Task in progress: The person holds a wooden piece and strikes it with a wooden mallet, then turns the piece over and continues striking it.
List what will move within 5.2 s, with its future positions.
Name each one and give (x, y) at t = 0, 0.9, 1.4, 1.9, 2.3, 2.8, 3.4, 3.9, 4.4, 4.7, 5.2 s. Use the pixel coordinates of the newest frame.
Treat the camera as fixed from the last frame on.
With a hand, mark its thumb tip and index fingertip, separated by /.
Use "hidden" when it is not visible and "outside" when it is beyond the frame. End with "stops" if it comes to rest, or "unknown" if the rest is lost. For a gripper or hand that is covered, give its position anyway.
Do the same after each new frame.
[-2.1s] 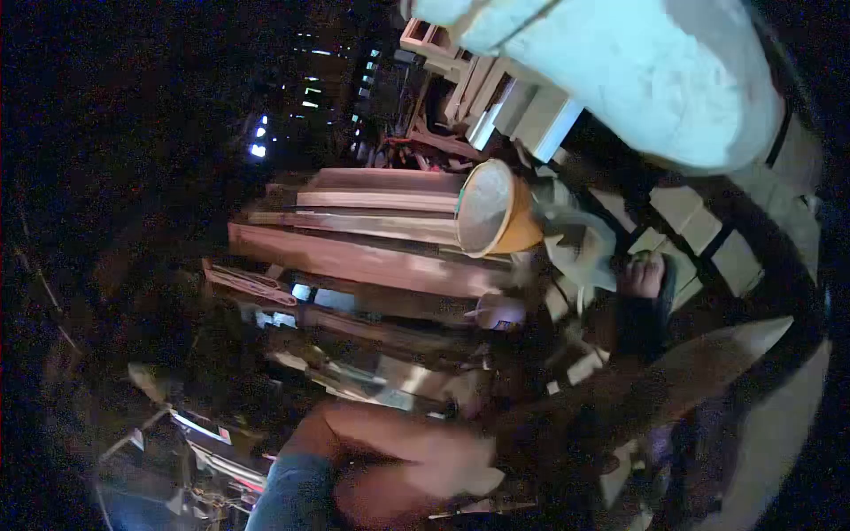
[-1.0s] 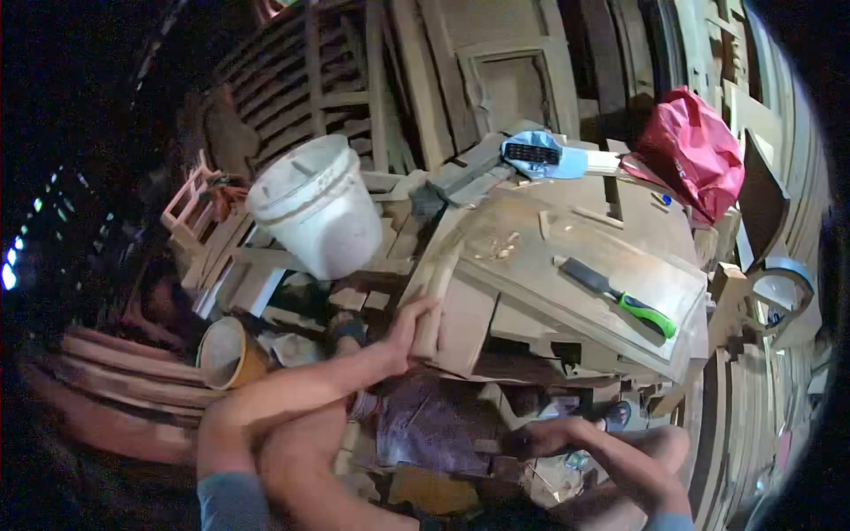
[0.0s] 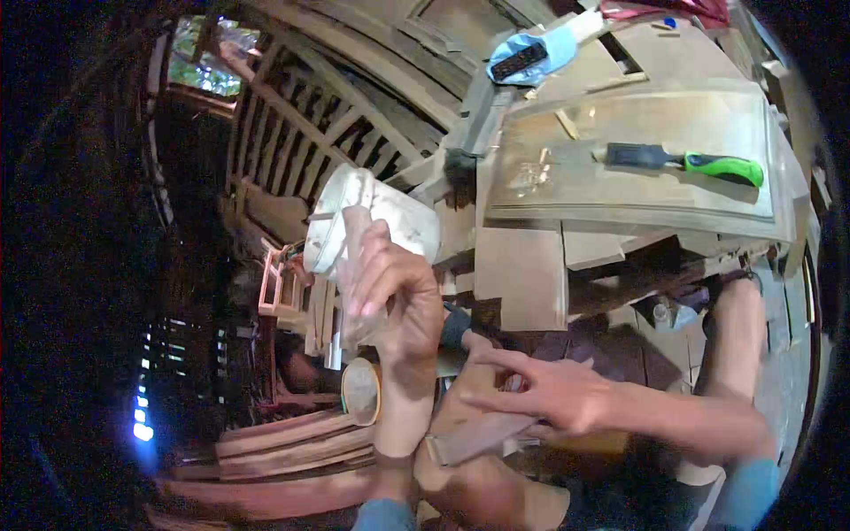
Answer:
curved pointed wooden piece: (357, 272) (404, 256) (411, 252) (412, 254) (430, 252) (502, 239) (584, 276) (573, 286) (568, 277) (548, 289) (549, 291)
sandpaper-wrapped wooden stick (mallet): (486, 434) (476, 412) (480, 410) (484, 408) (507, 396) (628, 240) (635, 241) (626, 242) (624, 216) (616, 220) (596, 243)
left hand: (358, 234)/(351, 270) (396, 233)/(406, 241) (393, 233)/(417, 226) (396, 231)/(418, 248) (422, 237)/(435, 248) (514, 250)/(524, 263) (598, 304)/(594, 298) (580, 312)/(574, 315) (556, 315)/(559, 303) (534, 318)/(542, 293) (536, 300)/(550, 293)
right hand: (530, 425)/(467, 395) (509, 423)/(460, 358) (513, 420)/(469, 351) (519, 420)/(473, 352) (543, 413)/(495, 354) (633, 285)/(633, 209) (650, 275)/(650, 246) (636, 289)/(638, 258) (632, 276)/(641, 215) (628, 274)/(637, 216) (615, 285)/(619, 236)

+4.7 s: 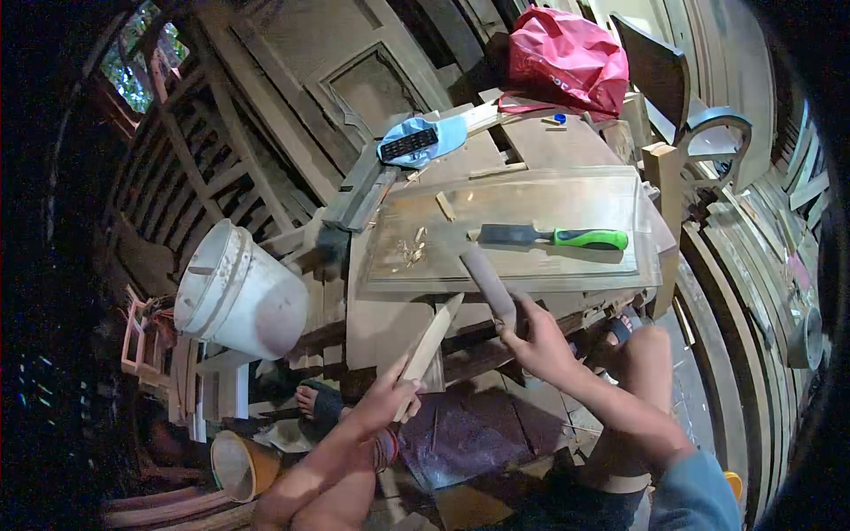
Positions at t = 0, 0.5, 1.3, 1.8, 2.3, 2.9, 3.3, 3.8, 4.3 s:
sandpaper-wrapped wooden stick (mallet): (491, 288) (472, 309) (458, 323) (467, 313) (460, 317) (470, 313) (438, 362) (449, 330) (459, 317)
left hand: (417, 380)/(420, 358) (417, 364)/(428, 357) (405, 357)/(430, 364) (405, 353)/(431, 364) (406, 354)/(430, 366) (405, 353)/(430, 367) (397, 353)/(427, 370) (386, 349)/(423, 362) (390, 349)/(425, 362)
right hand: (505, 333)/(511, 283) (493, 343)/(494, 302) (480, 355)/(483, 312) (489, 357)/(493, 326) (494, 352)/(499, 315) (491, 351)/(487, 306) (477, 387)/(451, 349) (493, 372)/(465, 324) (481, 358)/(487, 340)

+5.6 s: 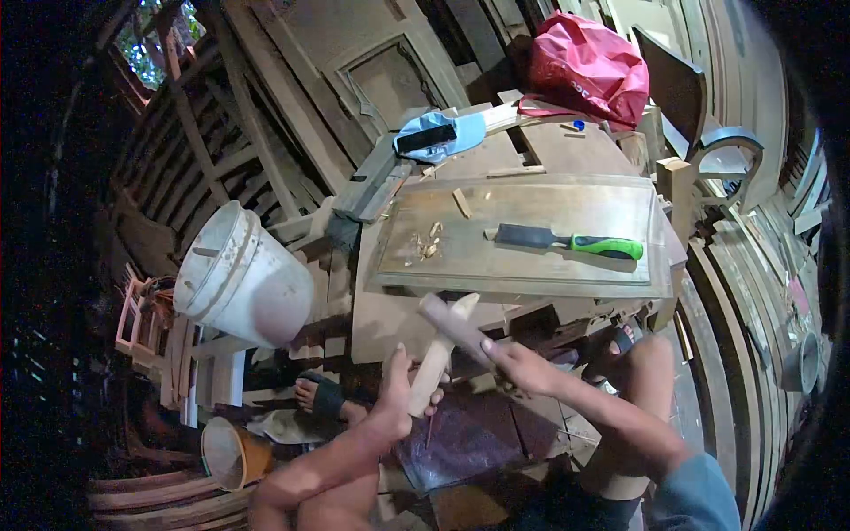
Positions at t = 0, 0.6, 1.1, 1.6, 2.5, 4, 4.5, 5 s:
sandpaper-wrapped wooden stick (mallet): (464, 335) (449, 355) (462, 345) (471, 314) (471, 313) (466, 310) (448, 359) (460, 343)

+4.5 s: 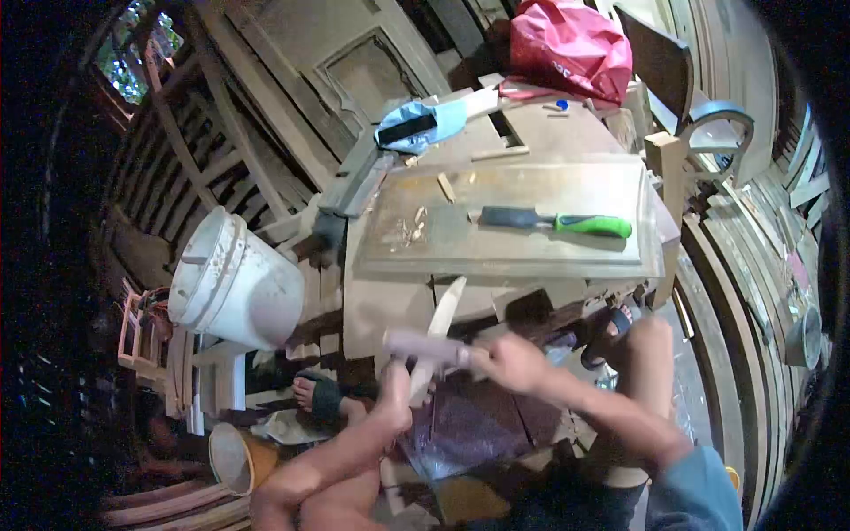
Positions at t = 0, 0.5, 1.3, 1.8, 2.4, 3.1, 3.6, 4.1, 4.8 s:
sandpaper-wrapped wooden stick (mallet): (437, 350) (447, 333) (455, 293) (435, 355) (433, 355) (444, 315) (453, 298) (434, 359) (450, 321)
right hand: (467, 346)/(473, 351) (466, 338)/(475, 350) (479, 318)/(488, 337) (467, 349)/(471, 352) (465, 351)/(478, 361) (470, 325)/(468, 346) (480, 314)/(479, 343) (468, 359)/(464, 362) (481, 337)/(480, 345)

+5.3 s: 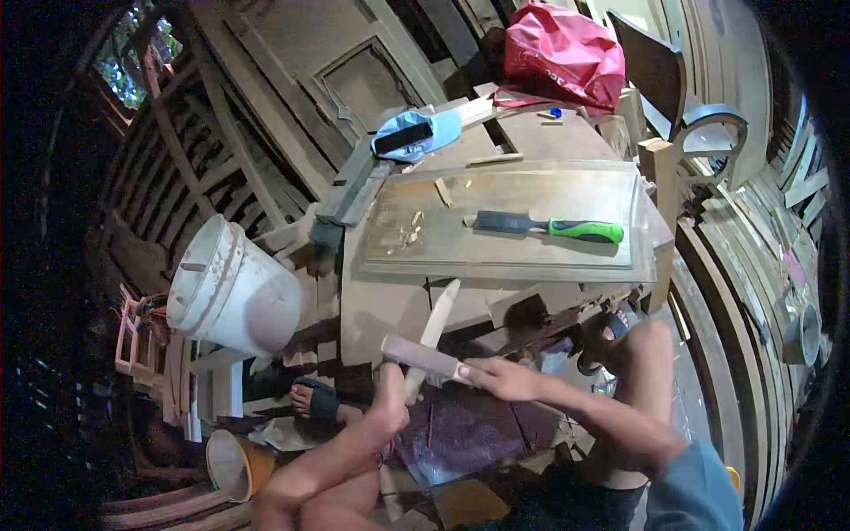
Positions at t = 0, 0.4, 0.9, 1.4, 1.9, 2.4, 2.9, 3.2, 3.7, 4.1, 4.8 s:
curved pointed wooden piece: (429, 340) (425, 342) (429, 340) (426, 342) (424, 340) (422, 342) (422, 339) (417, 340) (417, 338) (405, 332) (427, 336)
sandpaper-wrapped wooden stick (mallet): (433, 361) (449, 312) (433, 360) (450, 325) (455, 303) (457, 303) (449, 321) (454, 304) (449, 318) (432, 356) (437, 340)
right hand: (470, 358)/(464, 361) (476, 330)/(472, 344) (467, 358)/(459, 364) (476, 345)/(474, 360) (476, 344)/(475, 359) (479, 331)/(481, 355) (475, 331)/(476, 352) (477, 325)/(477, 360) (473, 335)/(469, 359) (464, 357)/(461, 370) (467, 358)/(470, 372)

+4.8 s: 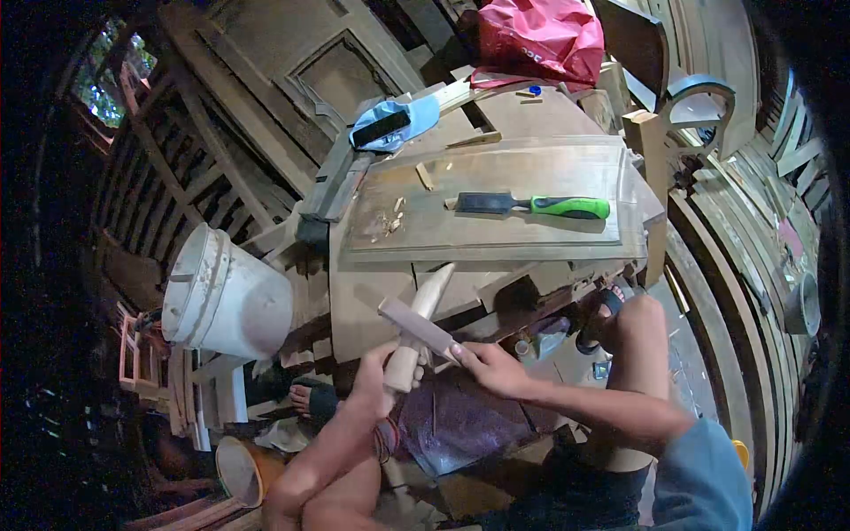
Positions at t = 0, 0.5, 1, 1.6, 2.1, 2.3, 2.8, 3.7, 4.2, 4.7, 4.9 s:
curved pointed wooden piece: (414, 327) (413, 329) (412, 326) (407, 325) (406, 329) (408, 324) (408, 317) (414, 315) (408, 323) (408, 337) (404, 343)
sandpaper-wrapped wooden stick (mallet): (425, 331) (447, 294) (436, 314) (454, 284) (455, 287) (434, 326) (422, 340) (439, 322) (424, 354) (423, 351) (434, 330)
left hand: (393, 339)/(415, 347) (383, 333)/(411, 338) (365, 335)/(399, 334) (355, 330)/(389, 329) (358, 330)/(388, 335) (362, 328)/(388, 335) (368, 326)/(387, 327) (411, 366)/(395, 342) (408, 374)/(395, 357) (413, 374)/(411, 376) (411, 372)/(411, 379)
right hand: (456, 347)/(461, 360) (469, 323)/(473, 345) (462, 340)/(466, 358) (466, 321)/(466, 344) (469, 327)/(469, 352) (468, 327)/(468, 353) (461, 332)/(465, 357) (473, 316)/(481, 343) (462, 338)/(471, 359) stops

